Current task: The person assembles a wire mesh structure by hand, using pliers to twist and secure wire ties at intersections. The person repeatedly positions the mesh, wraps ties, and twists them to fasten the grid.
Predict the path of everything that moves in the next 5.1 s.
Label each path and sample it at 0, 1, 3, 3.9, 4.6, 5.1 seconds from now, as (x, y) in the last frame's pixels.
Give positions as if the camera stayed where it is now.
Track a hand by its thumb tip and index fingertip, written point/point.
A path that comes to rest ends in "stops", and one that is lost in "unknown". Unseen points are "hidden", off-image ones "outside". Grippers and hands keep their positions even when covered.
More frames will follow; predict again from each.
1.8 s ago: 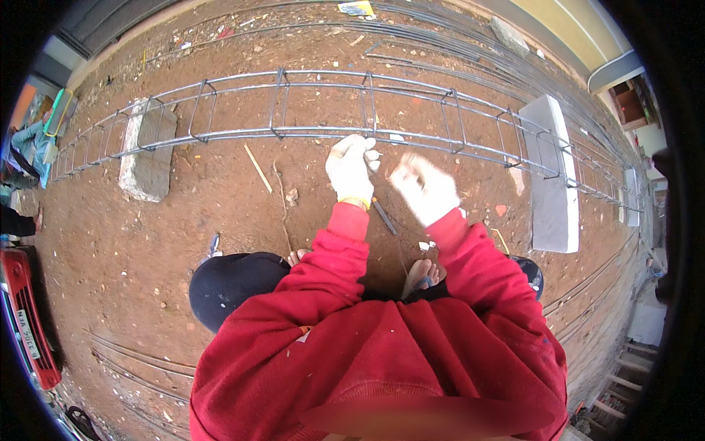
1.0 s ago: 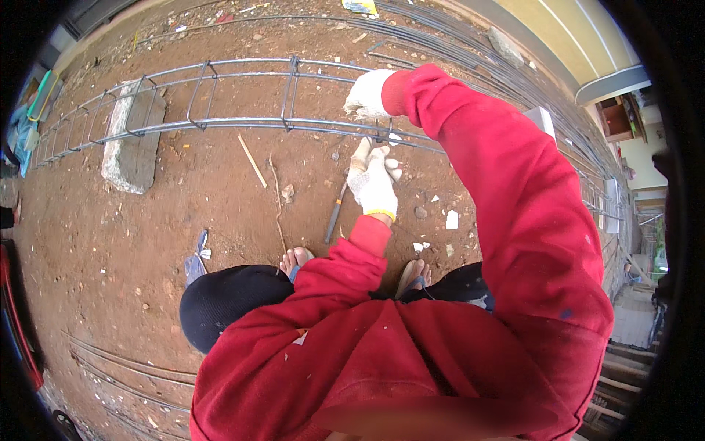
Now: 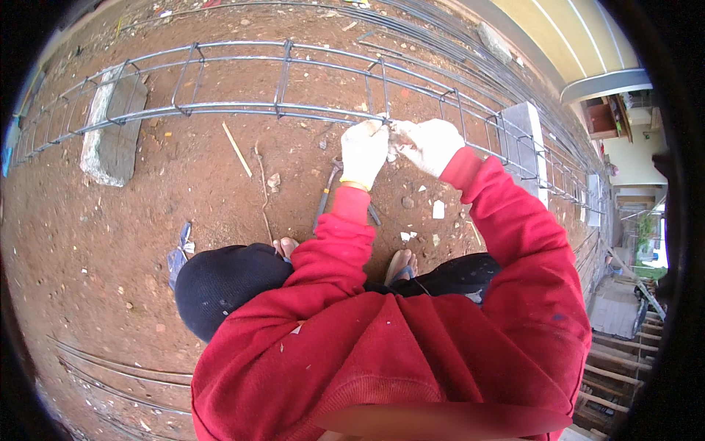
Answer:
metal pincer pliers with orange bands: (327, 191) (327, 191) (327, 191) (327, 191) (336, 180) (438, 158)
thin metal tie wire: (388, 126) (384, 115) (447, 127) (436, 227) (383, 204) (383, 204)
left hand: (383, 125)/(387, 129) (386, 126)/(385, 131) (392, 115)/(387, 112) (396, 92)/(402, 89) (302, 169)/(300, 168) (455, 190)/(464, 180)
right hand: (401, 147)/(397, 127) (389, 117)/(384, 114) (401, 92)/(392, 86) (354, 113)/(352, 103) (357, 209)/(365, 188) (485, 158)/(474, 136)

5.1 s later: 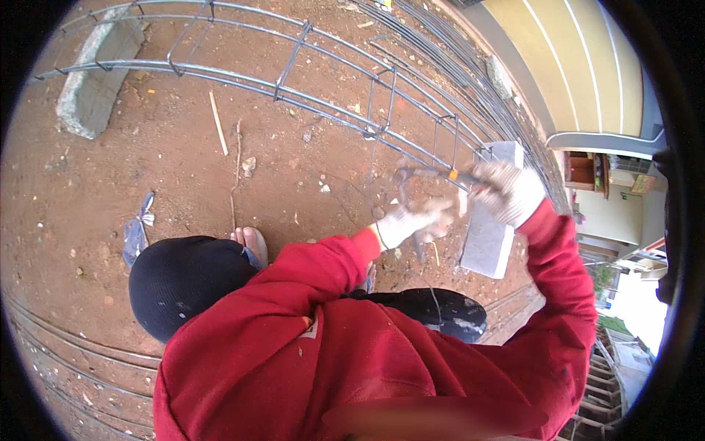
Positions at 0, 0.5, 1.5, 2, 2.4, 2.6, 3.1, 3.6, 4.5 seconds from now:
metal pincer pliers with orange bands: (430, 182) (435, 125) (447, 100) (453, 127) (439, 129) (439, 143) (438, 136) (447, 133) (451, 140)
thin metal tie wire: (369, 204) (369, 204) (423, 187) (444, 161) (436, 160) (447, 171) (438, 177) (444, 147) (467, 121)
left hand: (433, 214)/(442, 205) (448, 136)/(490, 148) (432, 124)/(461, 124) (441, 119)/(442, 110) (448, 116)/(465, 107) (446, 127)/(462, 117) (445, 139)/(458, 134) (461, 160)/(466, 156) (437, 127)/(452, 133)
right hand: (473, 192)/(468, 169) (478, 94)/(459, 76) (503, 87)/(463, 72) (519, 155)/(497, 147) (508, 149)/(468, 117) (502, 186)/(471, 143) (506, 178)/(468, 120) (508, 161)/(496, 146) (517, 179)/(514, 157)

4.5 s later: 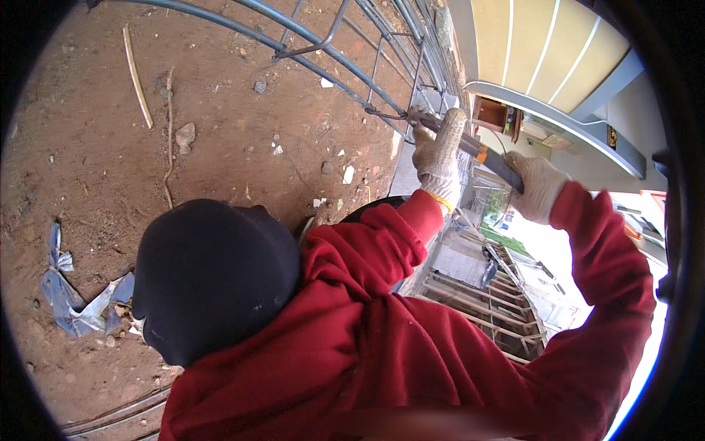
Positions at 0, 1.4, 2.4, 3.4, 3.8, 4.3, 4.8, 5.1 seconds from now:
metal pincer pliers with orange bands: (469, 146) (476, 188) (327, 147) (269, 171) (244, 171) stops
thin metal tie wire: (493, 137) hidden hidden (216, 196) (225, 183) (239, 181) (262, 162) (182, 123)
left hand: (448, 117)/(448, 118) (467, 147)/(467, 153) (300, 124)/(298, 107) (240, 180)/(239, 180) (241, 178)/(242, 176) (304, 211)/(299, 210) (299, 192)/(299, 185) (216, 163)/(227, 133)
right hand: (513, 195)/(513, 173) (491, 234)/(478, 231) (340, 202)/(322, 193) (264, 166)/(269, 147) (256, 217)/(249, 213) (313, 164)/(299, 154) (333, 167)/(330, 158) (417, 188)/(452, 161)

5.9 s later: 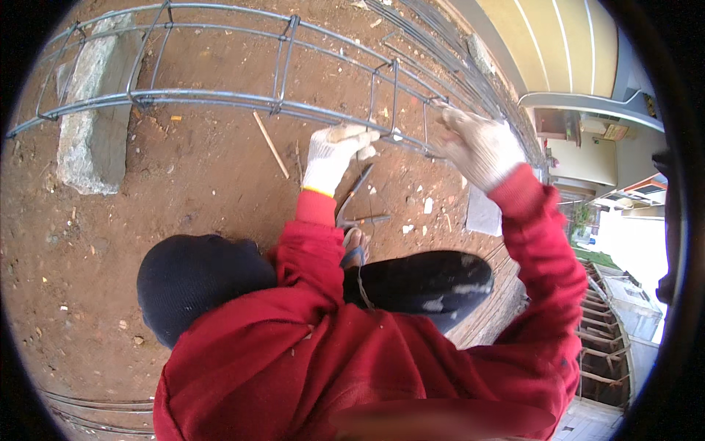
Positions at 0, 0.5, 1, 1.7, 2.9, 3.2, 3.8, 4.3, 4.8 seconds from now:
thin metal tie wire: (380, 135) (379, 124) (381, 117) (390, 127) (378, 127) (383, 125) stops
left hand: (367, 136)/(370, 131) (372, 135)/(375, 133) (372, 134)/(374, 123) (382, 136)/(378, 128) (379, 135)/(378, 126) (383, 136)/(374, 132) (384, 134)/(376, 132) (382, 131)/(369, 131) (378, 132)/(370, 130)
right hand: (445, 141)/(442, 113) (392, 124)/(386, 125) (387, 94)/(393, 93) (409, 109)/(408, 103) (413, 145)/(415, 126) (389, 139)/(387, 118) (395, 127)/(392, 104) (392, 105)/(388, 97) (391, 107)/(386, 95)

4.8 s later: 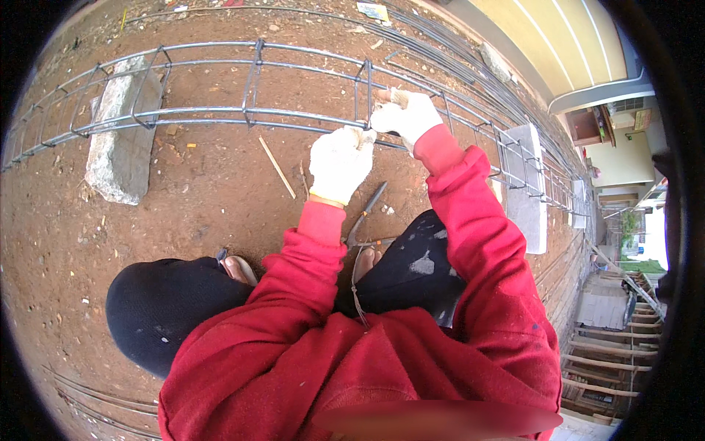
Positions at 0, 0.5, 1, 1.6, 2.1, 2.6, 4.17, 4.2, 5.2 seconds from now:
thin metal tie wire: (371, 128) (374, 133) (378, 153) (372, 144) (351, 143) (358, 113) (357, 112) (357, 112) (308, 141)
left hand: (369, 138)/(362, 138) (368, 142)/(359, 141) (370, 149)/(369, 145) (358, 133)/(358, 120) (334, 115)/(329, 106) (372, 126)/(369, 115) (363, 111)/(365, 108) (361, 111)/(365, 107) (333, 118)/(329, 110)
right hand: (377, 110)/(374, 101) (388, 127)/(372, 107) (380, 149)/(372, 116) (370, 152)/(359, 111) (359, 87)/(353, 80) (395, 65)/(387, 62) (389, 161)/(377, 146) (388, 161)/(375, 147) (381, 147)/(369, 139)

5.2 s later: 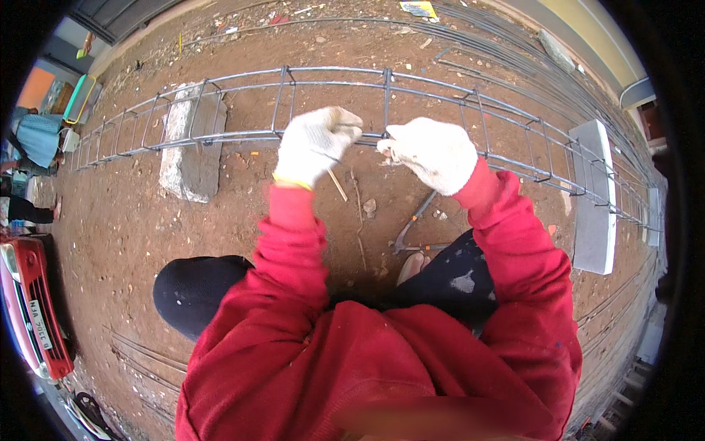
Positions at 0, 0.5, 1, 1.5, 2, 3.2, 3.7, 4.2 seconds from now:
metal pincer pliers with orange bands: (415, 228) (415, 228) (416, 232) (415, 241) (451, 130) (398, 120) (432, 77) (453, 85)
thin metal tie wire: (336, 152) (355, 172) (350, 110) (383, 146) (383, 146) (378, 146) (413, 137) (423, 138)
left hand: (357, 129)/(355, 122) (391, 137)/(379, 134) (383, 128)/(375, 125) (369, 239)/(357, 237) (471, 176)/(492, 164) (466, 133)/(471, 111) (420, 112)/(447, 104) (423, 99)/(451, 95)
right hand: (394, 155)/(382, 149) (442, 168)/(442, 151) (419, 208)/(412, 203) (431, 223)/(424, 222) (521, 87)/(496, 69) (491, 122)/(420, 69) (474, 26)/(435, 23) (528, 61)/(509, 66)

